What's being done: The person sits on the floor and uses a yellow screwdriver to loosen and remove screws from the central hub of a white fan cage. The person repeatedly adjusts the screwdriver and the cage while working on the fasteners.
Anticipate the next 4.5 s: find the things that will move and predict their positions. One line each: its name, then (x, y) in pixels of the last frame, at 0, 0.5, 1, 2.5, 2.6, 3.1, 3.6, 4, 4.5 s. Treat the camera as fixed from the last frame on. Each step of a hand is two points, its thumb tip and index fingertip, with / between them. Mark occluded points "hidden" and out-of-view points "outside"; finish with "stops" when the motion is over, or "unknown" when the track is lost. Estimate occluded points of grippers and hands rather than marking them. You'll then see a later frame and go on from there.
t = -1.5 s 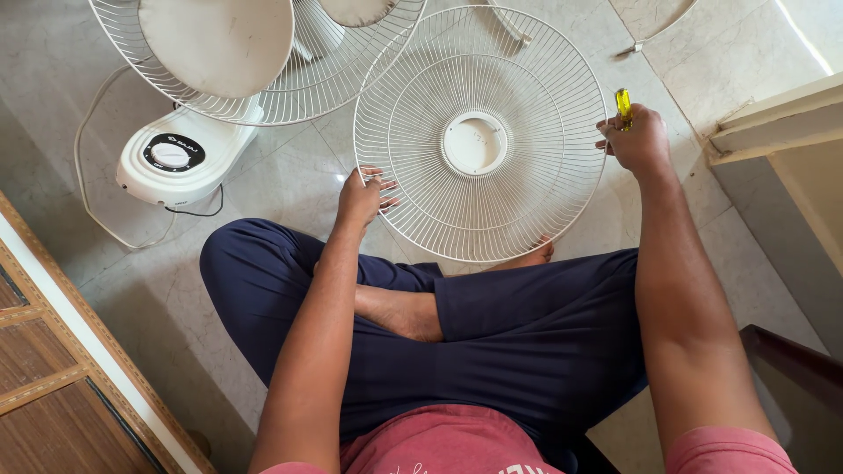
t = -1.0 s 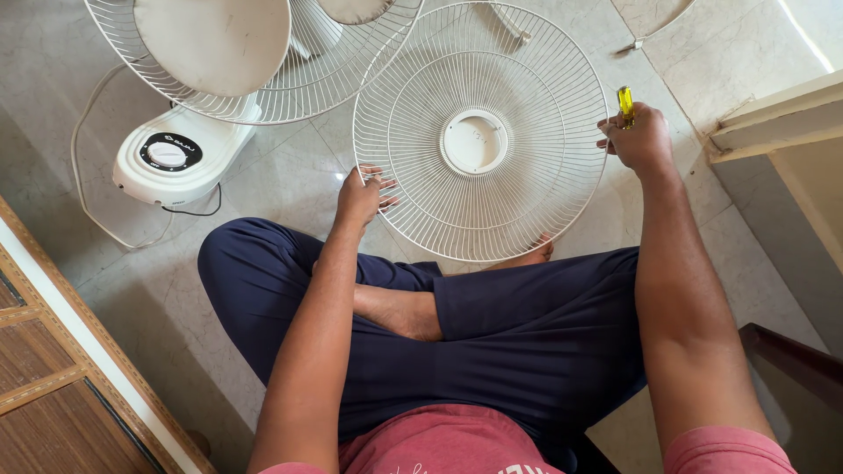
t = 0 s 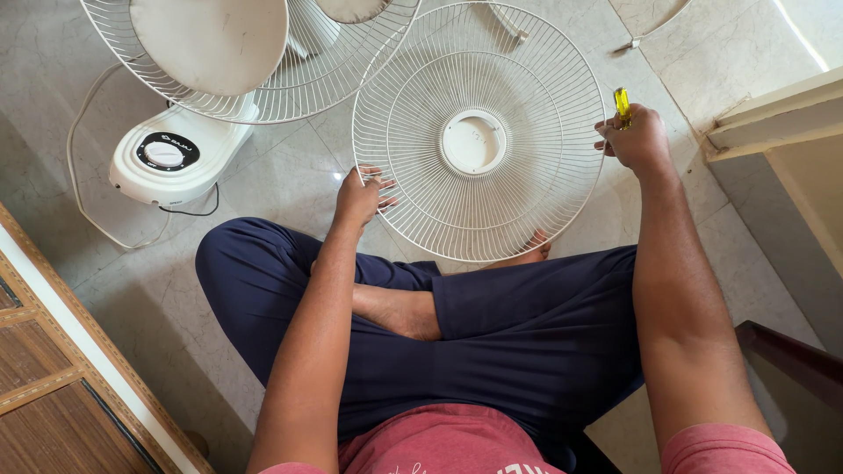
left hand: (376, 178)/(379, 170) (377, 178)/(380, 170) (381, 183)/(381, 172) (366, 150)/(385, 172) (367, 151)/(383, 171) (383, 177)/(383, 171) (395, 187)/(388, 175) stops

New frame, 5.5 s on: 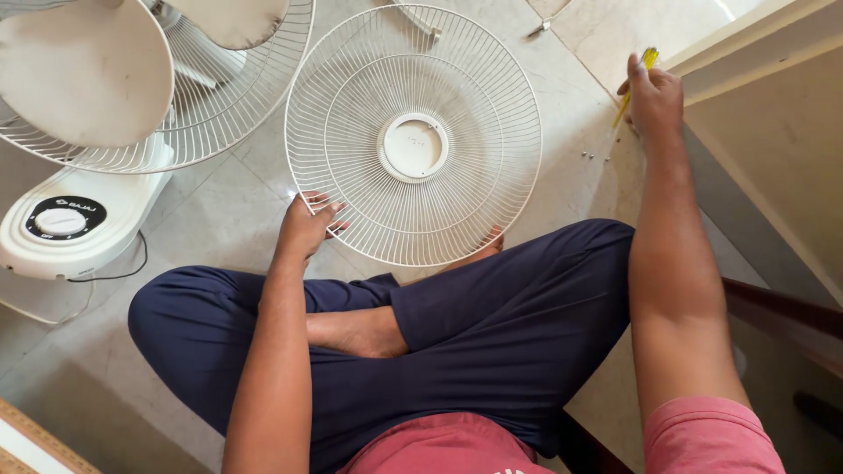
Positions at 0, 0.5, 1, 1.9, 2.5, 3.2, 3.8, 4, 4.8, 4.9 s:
yellow screwdriver: (634, 87) (608, 145) (586, 148) (622, 116) (407, 184) (402, 190) (419, 187) stops
left hand: (334, 206)/(326, 196) (333, 201)/(324, 193) (318, 191)/(284, 186) (326, 236)/(302, 217) (385, 224)/(377, 199) (373, 217)/(370, 210) stops
right hand: (633, 58)/(625, 95) (592, 153)/(610, 145) (584, 158)/(591, 151) (604, 131)/(609, 122) (391, 206)/(387, 202) (386, 207)/(382, 208) (418, 173)/(415, 174) (416, 176)/(415, 176) (406, 184)/(411, 180) (402, 188)/(408, 183)

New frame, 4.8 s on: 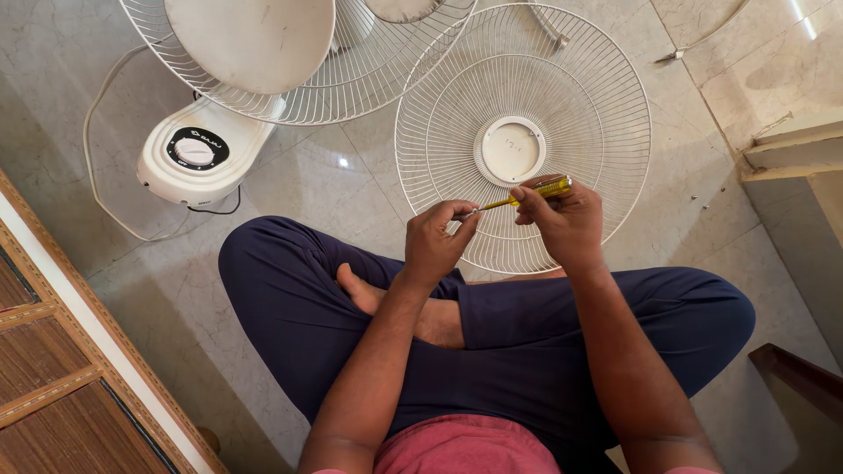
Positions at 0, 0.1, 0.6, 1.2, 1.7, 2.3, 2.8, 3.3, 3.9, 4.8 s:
yellow screwdriver: (527, 195) (525, 196) (525, 196) (558, 176) (556, 161) (547, 161) (546, 161) (542, 161) (540, 162) (532, 163)
small metal screw: (472, 212) (471, 213) (469, 211) (504, 186) (517, 173) (511, 176) (511, 176) (508, 175) (508, 176) hidden
left hand: (479, 215)/(473, 208) (480, 216)/(472, 208) (477, 214)/(468, 207) (467, 206)/(455, 196) (417, 184)/(393, 176) (414, 183)/(393, 176) (414, 183)/(392, 175) (412, 183)/(391, 176) (467, 199)/(451, 180) (503, 178)/(505, 175)
right hand: (519, 189)/(521, 186) (515, 193)/(519, 188) (512, 193)/(515, 192) (553, 168)/(554, 167) (548, 150)/(554, 154) (536, 152)/(544, 156) (535, 152)/(543, 157) (530, 153)/(541, 156) (524, 157)/(537, 163) (512, 163)/(537, 160)

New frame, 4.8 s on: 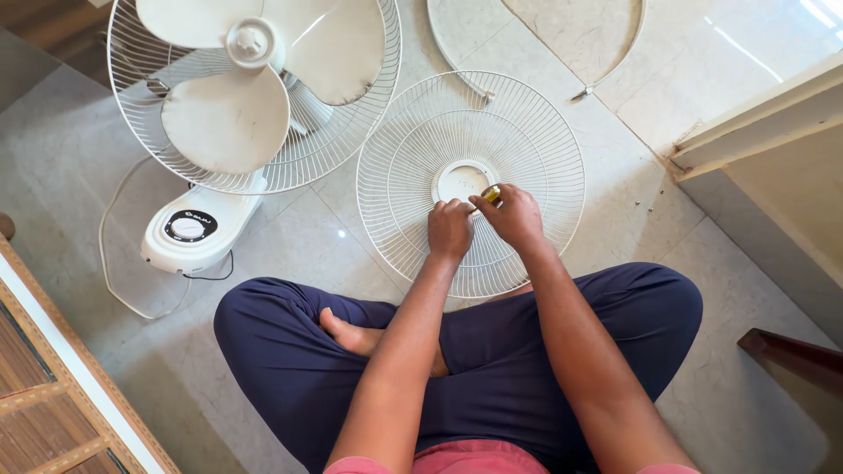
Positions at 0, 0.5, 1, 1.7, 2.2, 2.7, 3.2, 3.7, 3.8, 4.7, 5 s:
right hand: (471, 198)/(494, 193) (492, 201)/(496, 189) (482, 201)/(497, 196) (484, 203)/(497, 197) (484, 204)/(496, 197) (485, 206)/(496, 198) (487, 206)/(497, 197) (485, 205)/(496, 198) stops

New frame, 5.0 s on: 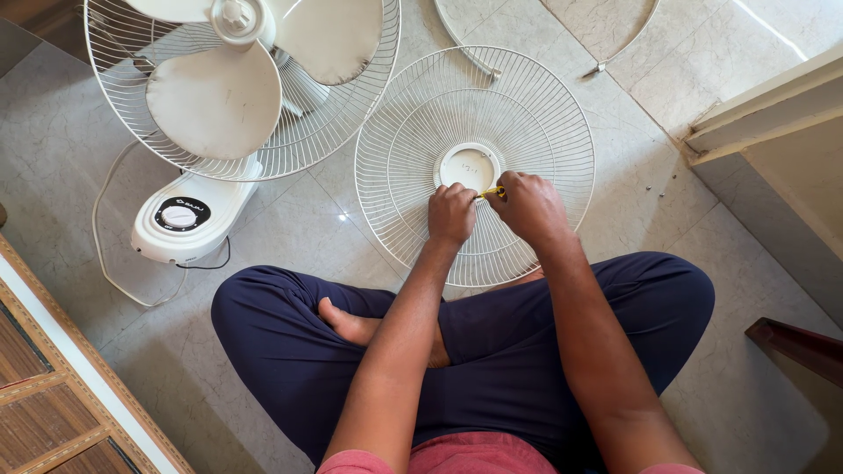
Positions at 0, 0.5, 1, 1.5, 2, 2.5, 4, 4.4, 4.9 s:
yellow screwdriver: (491, 192) (494, 193) (493, 193) (486, 193) (494, 192) (488, 194) (604, 140) (599, 139) (597, 137)
left hand: (473, 202)/(475, 193) (476, 202)/(475, 197) (475, 202)/(475, 195) (473, 203)/(476, 195) (475, 202)/(474, 198) (474, 203)/(475, 196) (380, 201)/(365, 192) (370, 217)/(366, 197) (369, 215)/(363, 201)
right hand: (486, 197)/(507, 194) (481, 193)/(500, 182) (481, 198)/(505, 193) (483, 206)/(487, 185) (474, 195)/(506, 196) (482, 200)/(491, 189) (578, 147)/(603, 153) (585, 153)/(594, 144) (583, 145)/(592, 140)

